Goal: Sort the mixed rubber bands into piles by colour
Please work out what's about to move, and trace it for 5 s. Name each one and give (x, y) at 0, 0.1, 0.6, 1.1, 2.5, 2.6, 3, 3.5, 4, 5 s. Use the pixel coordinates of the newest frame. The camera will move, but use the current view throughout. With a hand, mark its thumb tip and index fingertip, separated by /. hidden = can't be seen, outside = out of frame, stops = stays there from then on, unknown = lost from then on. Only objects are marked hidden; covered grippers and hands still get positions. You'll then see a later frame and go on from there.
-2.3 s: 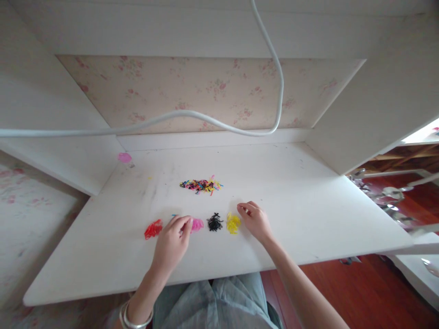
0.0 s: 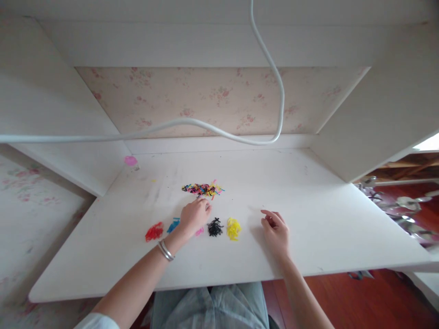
red rubber band: hidden hidden (208, 193) (200, 207) hidden hidden hidden hidden hidden hidden
pink rubber band: hidden hidden hidden hidden (215, 189) (217, 188) (215, 202) (196, 223) hidden hidden
left hand: (210, 206)/(208, 207) (213, 203)/(211, 203) (215, 197)/(212, 198) (195, 210)/(196, 211) (156, 246)/(157, 240) (156, 246)/(157, 240) (157, 245)/(158, 240) (156, 246)/(158, 239) (177, 225)/(180, 223) (198, 196)/(197, 196)
right hand: (264, 219)/(260, 213) (265, 218)/(261, 212) (265, 217)/(261, 212) (261, 219)/(258, 214) (219, 192)/(219, 193) (221, 191)/(220, 192) (217, 204)/(215, 205) (205, 224)/(199, 226) (240, 211)/(237, 212) (246, 211)/(242, 212)

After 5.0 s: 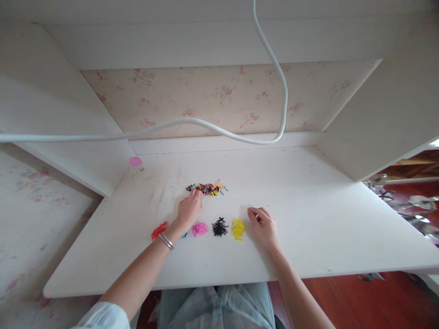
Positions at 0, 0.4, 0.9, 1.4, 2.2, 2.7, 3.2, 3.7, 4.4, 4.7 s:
pink rubber band: (200, 193) (197, 194) (196, 196) (197, 225) hidden hidden hidden hidden hidden hidden
blue rubber band: (222, 193) (222, 193) (222, 193) (222, 193) (222, 193) (224, 192) (193, 216) (182, 220) hidden hidden
left hand: (202, 196)/(201, 197) (198, 195)/(196, 196) (194, 198)/(192, 198) (194, 222)/(196, 224) (162, 247)/(164, 242) (163, 254)/(165, 247) (164, 253)/(166, 247) (164, 254)/(167, 247) (201, 212)/(200, 215) (208, 198)/(202, 200)
right hand: (251, 211)/(247, 212) (250, 212)/(247, 212) (250, 212)/(246, 213) (250, 213)/(246, 214) (229, 201)/(226, 200) (225, 196)/(224, 198) (199, 216)/(197, 221) (188, 217)/(188, 223) (246, 207)/(242, 209) (247, 206)/(242, 207)

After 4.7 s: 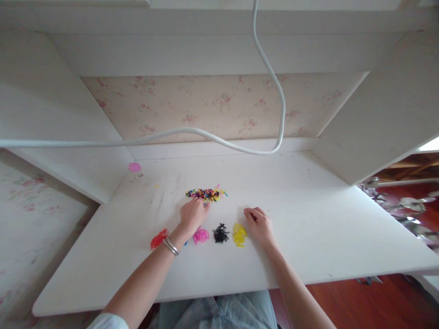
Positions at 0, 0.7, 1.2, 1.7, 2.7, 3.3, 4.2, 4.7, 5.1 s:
left hand: (208, 204)/(202, 206) (200, 205)/(194, 207) (204, 203)/(204, 202) (204, 203)/(203, 203) (199, 203)/(199, 204) (198, 201)/(197, 203) (200, 206)/(200, 205) (201, 205)/(201, 203) (200, 202)/(199, 202)

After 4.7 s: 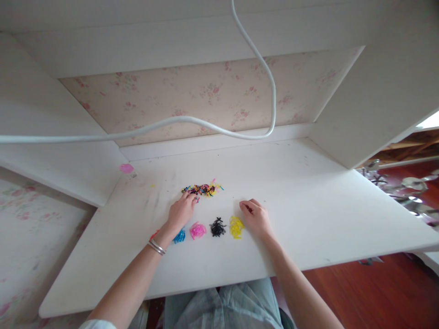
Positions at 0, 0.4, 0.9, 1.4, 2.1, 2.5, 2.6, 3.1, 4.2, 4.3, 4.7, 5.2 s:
red rubber band: hidden (193, 195) (191, 194) (190, 195) (210, 153) stops
blue rubber band: (222, 188) (222, 188) (222, 188) (222, 188) (222, 188) (222, 188) (222, 188) (222, 188) (216, 198) (204, 207) (179, 225) hidden
left hand: (196, 201)/(197, 199) (194, 197)/(194, 198) (190, 197)/(192, 197) (188, 200)/(195, 196) (190, 200)/(193, 196) (176, 218)/(177, 217) (174, 225)/(176, 224) (166, 236)/(169, 232) (182, 252)/(186, 241) (182, 251)/(186, 240) (181, 246)/(185, 241) (179, 242)/(181, 242)
right hand: (243, 204)/(239, 206) (243, 204)/(238, 207) (243, 205)/(238, 207) (243, 205)/(238, 207) (243, 205)/(238, 207) (242, 206)/(238, 208) (241, 207)/(238, 209) (226, 194)/(224, 192) (216, 199)/(215, 200) (206, 209)/(204, 210) (180, 226)/(179, 228) (192, 212)/(192, 214)

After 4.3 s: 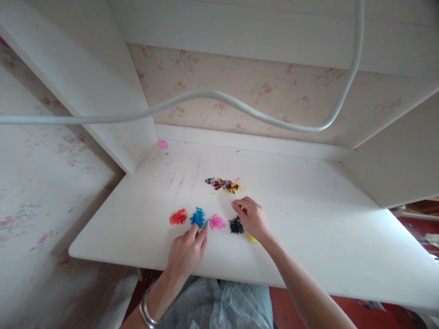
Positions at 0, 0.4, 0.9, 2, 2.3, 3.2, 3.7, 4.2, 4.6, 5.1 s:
blue rubber band: (231, 202) (203, 212) hidden hidden hidden hidden hidden hidden hidden hidden
yellow rubber band: (215, 192) (215, 192) (215, 196) (258, 219) (259, 221) hidden hidden hidden hidden hidden
yellow rubber band: hidden hidden hidden hidden hidden (233, 188) (233, 189) (257, 219) (258, 222) hidden
left hand: (204, 236)/(207, 228) (203, 232)/(205, 227) (202, 227)/(202, 228) (205, 231)/(205, 221) (205, 229)/(205, 220) (234, 193)/(231, 194) (233, 190)/(228, 191) (255, 218)/(250, 218) (255, 221)/(251, 224) (192, 233)/(193, 231)
right hand: (236, 205)/(231, 205) (206, 213)/(204, 214) (218, 203)/(216, 205) (265, 219)/(259, 221) (268, 223)/(261, 226) (284, 231)/(275, 229) (283, 230)/(275, 228) (283, 231)/(275, 229) (284, 231)/(275, 229) (260, 204)/(255, 197)

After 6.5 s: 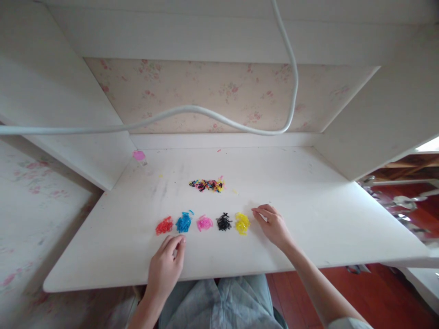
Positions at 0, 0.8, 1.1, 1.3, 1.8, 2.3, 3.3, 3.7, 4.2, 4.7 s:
yellow rubber band: hidden (235, 187) (236, 197) (239, 210) hidden hidden hidden hidden hidden hidden
black rubber band: hidden hidden hidden hidden hidden hidden (225, 186) (223, 184) (226, 216) hidden
left hand: (184, 242)/(186, 239) (233, 192)/(235, 193) (234, 198)/(234, 199) (236, 208)/(235, 210) (229, 206)/(229, 209) (176, 240)/(173, 252) (178, 242)/(175, 251) (178, 242)/(175, 251) (180, 242)/(176, 251) (185, 241)/(181, 249)
right hand: (256, 212)/(251, 212) (265, 210)/(258, 211) (265, 210)/(258, 211) (264, 211)/(258, 211) (264, 211)/(258, 212) (235, 197)/(231, 198) (228, 183)/(226, 186) (227, 184)/(223, 185) (230, 219)/(225, 218) (241, 216)/(236, 214)

